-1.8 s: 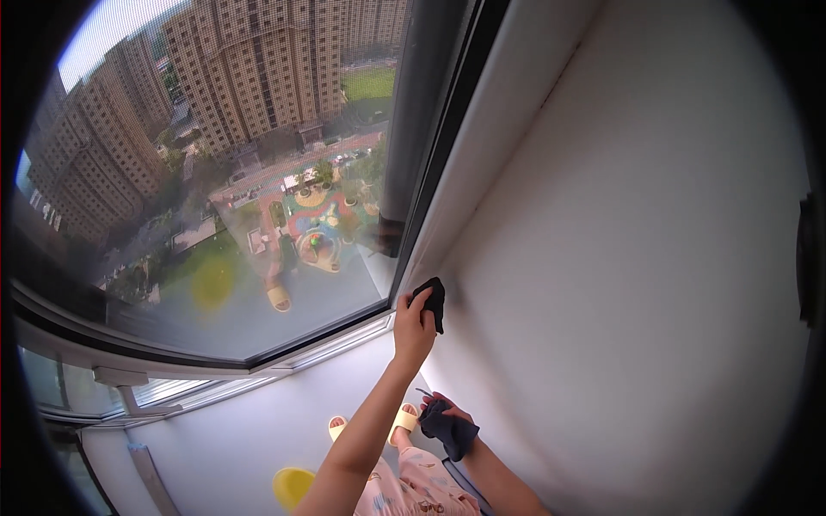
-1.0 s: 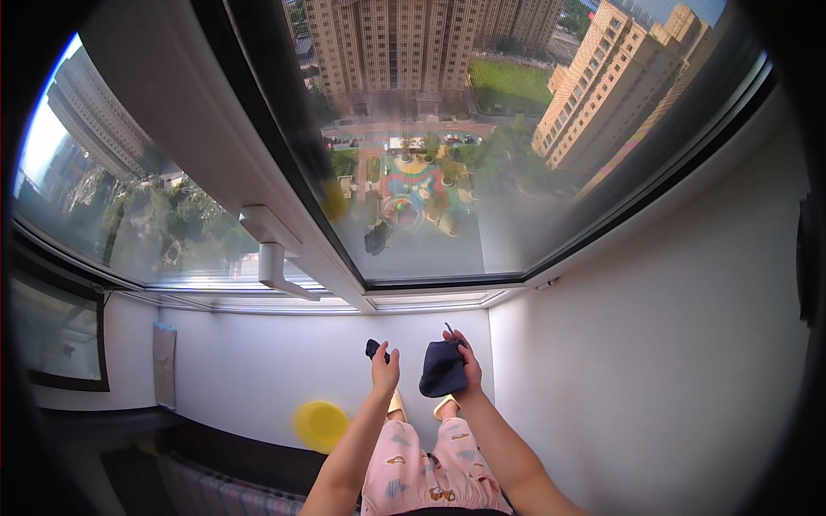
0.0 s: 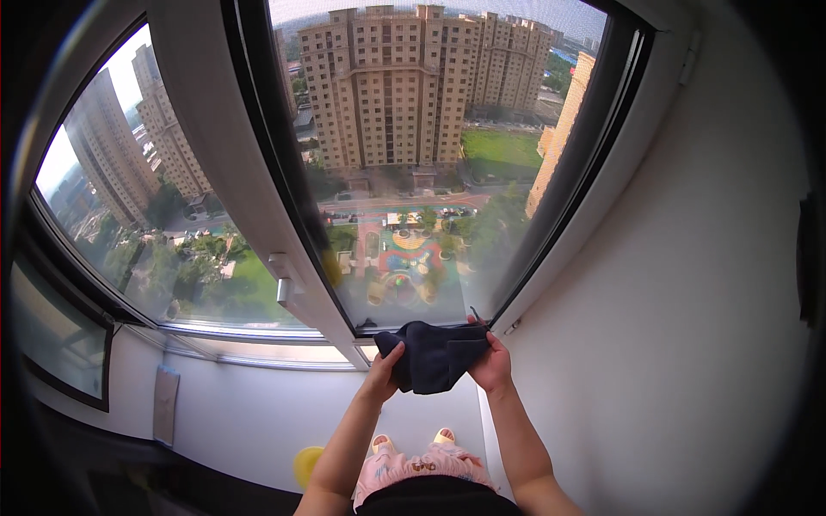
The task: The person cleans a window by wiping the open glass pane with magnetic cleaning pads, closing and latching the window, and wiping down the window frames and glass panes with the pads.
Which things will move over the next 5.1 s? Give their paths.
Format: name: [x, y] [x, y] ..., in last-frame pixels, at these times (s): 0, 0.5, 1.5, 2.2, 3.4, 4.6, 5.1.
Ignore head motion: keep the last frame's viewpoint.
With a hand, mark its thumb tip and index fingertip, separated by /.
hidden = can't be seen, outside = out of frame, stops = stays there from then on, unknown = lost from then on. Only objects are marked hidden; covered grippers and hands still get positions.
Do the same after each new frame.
navy cleaning cloth with loop: [432, 356] [414, 346] [299, 86] outside [587, 27] [551, 230] [576, 75]
left hand: [405, 345]/[410, 341] [412, 341]/[412, 334] [290, 127]/[294, 84] [328, 15]/outside [580, 50]/[599, 40] [551, 241]/[563, 229] [588, 113]/[603, 97]
right hand: [488, 332]/[478, 315] [433, 334]/[431, 303] [394, 312]/[384, 306] [435, 292]/[425, 286] [495, 294]/[488, 285] [536, 324]/[533, 314] [531, 325]/[527, 317]

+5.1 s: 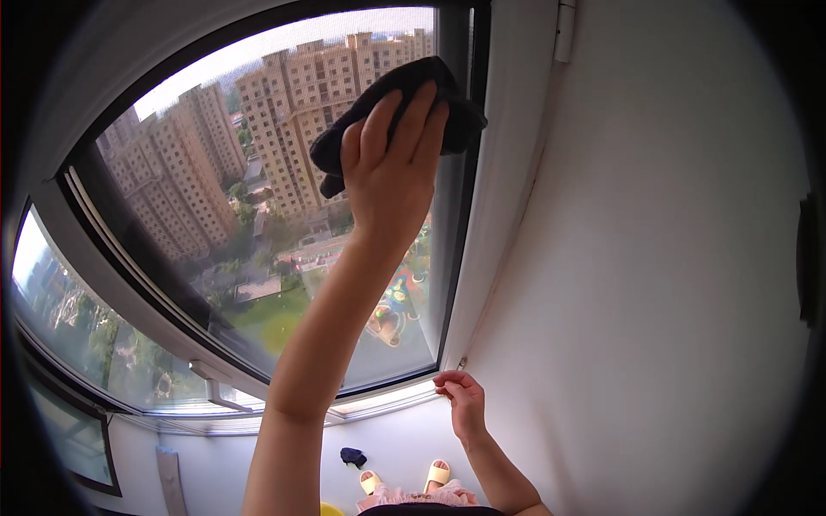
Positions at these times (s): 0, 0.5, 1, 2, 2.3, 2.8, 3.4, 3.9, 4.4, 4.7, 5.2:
navy cleaning cloth with loop: [400, 114] [399, 292] [352, 307] [285, 331] [115, 168] [232, 343] [268, 366] [231, 327] [292, 351] [290, 325] [341, 299]
left hand: [429, 155]/[443, 128] [417, 306]/[428, 295] [375, 316]/[382, 308] [302, 345]/[307, 339] [122, 207]/[128, 182] [240, 352]/[239, 336] [279, 376]/[266, 363] [244, 354]/[236, 338] [298, 361]/[302, 351] [301, 333]/[307, 327] [353, 319]/[358, 308]
right hand: [450, 383]/[443, 376] [452, 382]/[445, 376] [408, 375]/[400, 369] [358, 391]/[350, 386] [347, 396]/[339, 391] [348, 403]/[339, 399] [357, 420]/[349, 418] [382, 423]/[374, 421] [392, 414]/[384, 412] [402, 397]/[395, 395] [432, 401]/[425, 395]

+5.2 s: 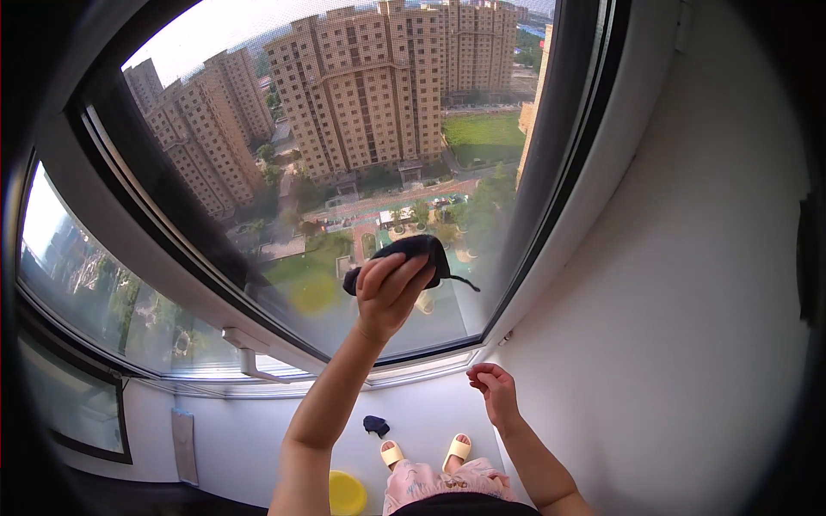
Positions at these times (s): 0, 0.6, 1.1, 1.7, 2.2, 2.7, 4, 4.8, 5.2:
navy cleaning cloth with loop: [407, 261] [447, 317] [487, 294] [652, 104] [539, 331] [584, 233] [532, 314] [431, 389] [403, 407]
left hand: [417, 283]/[427, 271] [464, 328]/[471, 321] [503, 305]/[512, 292] [642, 128]/[671, 91] [534, 317]/[542, 291] [569, 261]/[590, 237] [524, 332]/[535, 314] [434, 394]/[432, 385] [398, 406]/[395, 405]
right hand: [482, 375]/[475, 368] [501, 377]/[496, 370] [501, 375]/[497, 368] [515, 372]/[508, 365] [516, 389]/[512, 381] [516, 394]/[512, 386] [523, 415]/[519, 409] [450, 381]/[445, 381] [406, 400]/[403, 398]

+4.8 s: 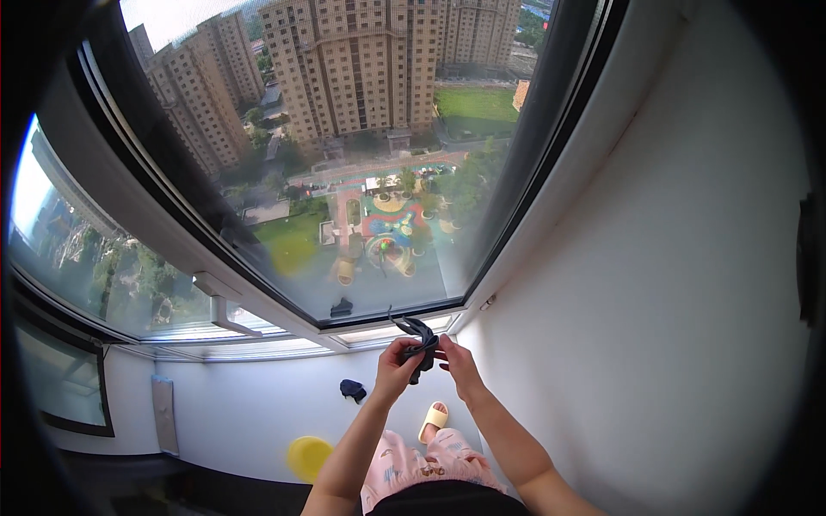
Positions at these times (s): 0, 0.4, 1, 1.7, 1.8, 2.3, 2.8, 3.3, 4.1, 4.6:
navy cleaning cloth with loop: [421, 348] [389, 366] [374, 369] [392, 365] [397, 368] [413, 354] [400, 375] [507, 228] [477, 238] [449, 230]
left hand: [423, 353]/[422, 343] [385, 365]/[381, 364] [367, 369]/[371, 376] [342, 373]/[335, 361] [346, 366]/[343, 364] [400, 355]/[403, 346] [392, 357]/[384, 351] [399, 308]/[402, 307] [380, 319]/[375, 310] [359, 314]/[355, 308]
right hand: [440, 341]/[435, 340] [394, 358]/[390, 356] [386, 368]/[386, 361] [452, 371]/[454, 358] [457, 359]/[458, 356] [423, 374]/[426, 346] [400, 374]/[402, 344] [498, 256]/[510, 235] [464, 244]/[464, 233] [446, 244]/[436, 233]

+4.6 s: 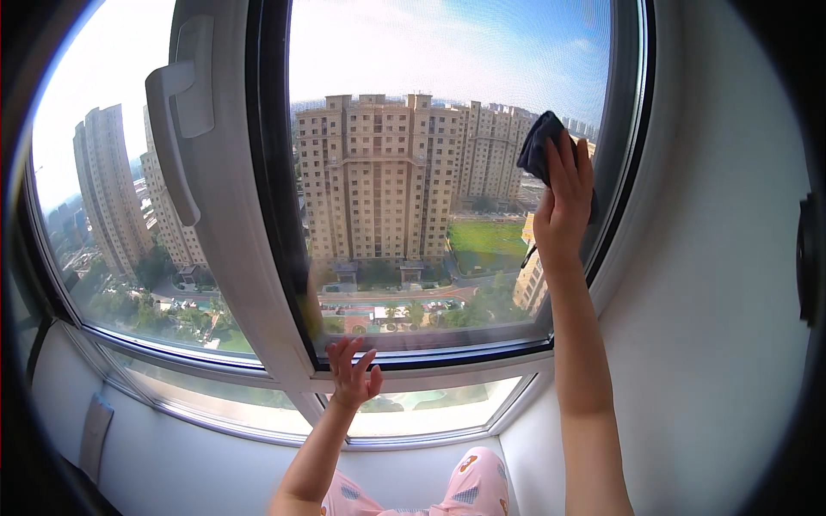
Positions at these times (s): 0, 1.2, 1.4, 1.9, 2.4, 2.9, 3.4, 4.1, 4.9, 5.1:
navy cleaning cloth with loop: [549, 152] [339, 187] [331, 294] [424, 362] [429, 357] [531, 358] [525, 364] [545, 376] [510, 364] [442, 371]
left hand: [375, 365]/[372, 351] [322, 366]/[297, 348] [315, 370]/[291, 351] [310, 368]/[290, 350] [308, 360]/[288, 343] [378, 377]/[367, 363] [382, 376]/[371, 363] [367, 374]/[364, 365] [361, 413]/[365, 404] [362, 431]/[371, 425]
right hand: [540, 190]/[533, 155] [324, 217]/[304, 192] [311, 312]/[297, 290] [417, 377]/[402, 370] [422, 367]/[415, 350] [523, 365]/[521, 350] [527, 372]/[527, 354] [545, 386]/[554, 369] [509, 378]/[513, 362] [440, 389]/[438, 372]

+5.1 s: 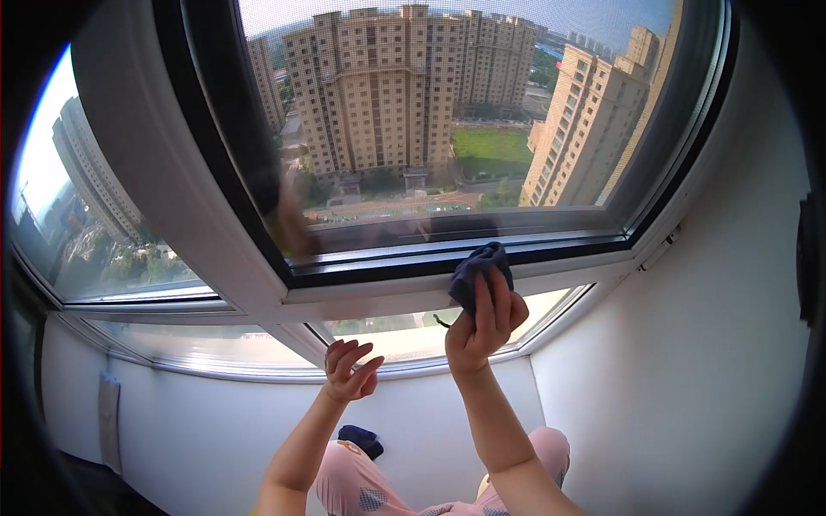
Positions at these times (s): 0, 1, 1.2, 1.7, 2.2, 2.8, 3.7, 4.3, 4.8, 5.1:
small black cleaning cloth: [361, 440] [352, 407] [307, 366] [279, 330] [377, 324] [448, 319] [606, 277] [567, 318] [534, 325] [508, 346]
navy cleaning cloth with loop: [480, 276] [385, 376] [399, 381] [385, 361] [466, 387] [503, 393] [528, 400] [543, 397] stops
left hand: [369, 367]/[380, 357] [350, 418]/[338, 408] [308, 379]/[285, 382] [291, 325]/[276, 326] [386, 330]/[385, 314] [425, 329]/[428, 311] [605, 300]/[620, 282] [559, 319]/[572, 307] [536, 343]/[554, 327] [510, 361]/[525, 348]
right hand: [477, 303]/[475, 277] [400, 382]/[384, 378] [411, 374]/[392, 363] [387, 328]/[381, 321] [478, 349]/[463, 357] [523, 360]/[504, 366] [550, 368]/[528, 368] [562, 375]/[547, 373] [567, 381]/[556, 376] [565, 386]/[554, 380]

